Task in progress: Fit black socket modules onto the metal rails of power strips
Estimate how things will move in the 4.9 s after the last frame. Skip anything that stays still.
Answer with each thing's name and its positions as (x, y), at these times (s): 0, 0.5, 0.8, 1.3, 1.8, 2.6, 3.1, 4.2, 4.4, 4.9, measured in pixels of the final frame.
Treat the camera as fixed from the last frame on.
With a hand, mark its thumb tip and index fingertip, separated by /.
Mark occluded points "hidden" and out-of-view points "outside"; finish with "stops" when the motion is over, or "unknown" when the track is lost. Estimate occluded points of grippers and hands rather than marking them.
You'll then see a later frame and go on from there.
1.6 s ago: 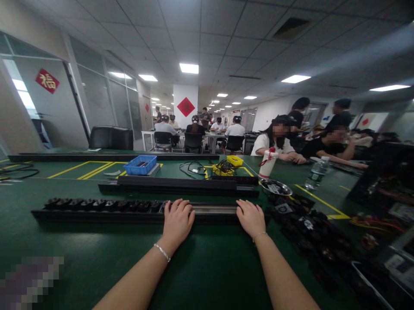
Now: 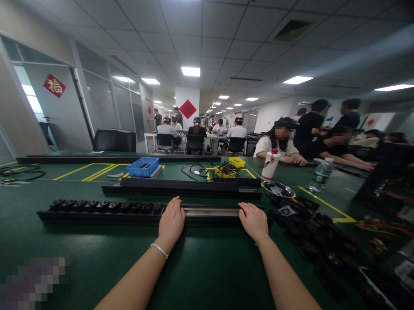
black socket module: hidden (177, 207) (178, 207) (179, 207) (180, 207) (182, 207) (182, 207) (183, 207) stops
left hand: (182, 208)/(182, 201) (181, 209)/(174, 199) (181, 209)/(176, 200) (182, 209)/(174, 199) (184, 209)/(177, 203) (186, 209)/(178, 201) (185, 210)/(178, 199) (186, 210)/(180, 201) (187, 211)/(181, 202) (189, 212)/(182, 201)

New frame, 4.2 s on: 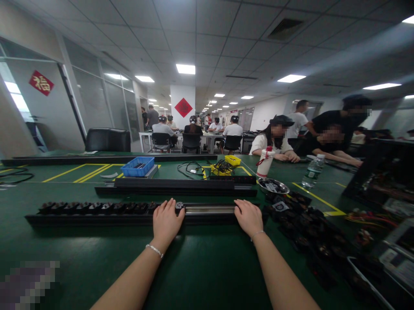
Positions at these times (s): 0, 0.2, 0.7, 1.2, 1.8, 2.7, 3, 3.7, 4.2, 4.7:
black socket module: (179, 206) (180, 206) (182, 207) (187, 207) (188, 207) (192, 207) (196, 207) (197, 207) (201, 207) (203, 207)
left hand: (182, 209)/(176, 201) (183, 210)/(177, 201) (185, 211)/(178, 200) (188, 213)/(183, 201) (188, 212)/(184, 208) (188, 213)/(188, 208) (190, 214)/(191, 207) (193, 221)/(194, 208) (194, 220)/(197, 208) (194, 220)/(198, 208)

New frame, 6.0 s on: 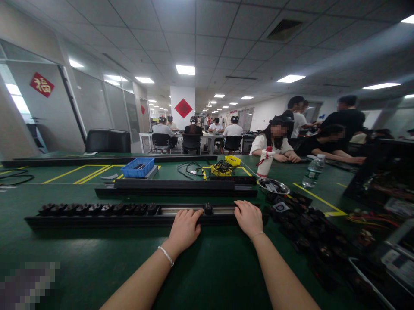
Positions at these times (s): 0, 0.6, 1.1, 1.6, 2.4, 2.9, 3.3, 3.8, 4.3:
black socket module: (208, 208) (211, 208) (212, 208) (215, 208) (219, 207) (226, 207) (226, 206) (230, 206) (234, 206)
right hand: (238, 208)/(234, 203) (218, 214)/(214, 204) (209, 208)/(210, 204) (212, 208)/(212, 205) (216, 208)/(217, 206) (223, 208)/(223, 206) (223, 208)/(225, 205) (227, 208)/(229, 201) (231, 208)/(233, 201)

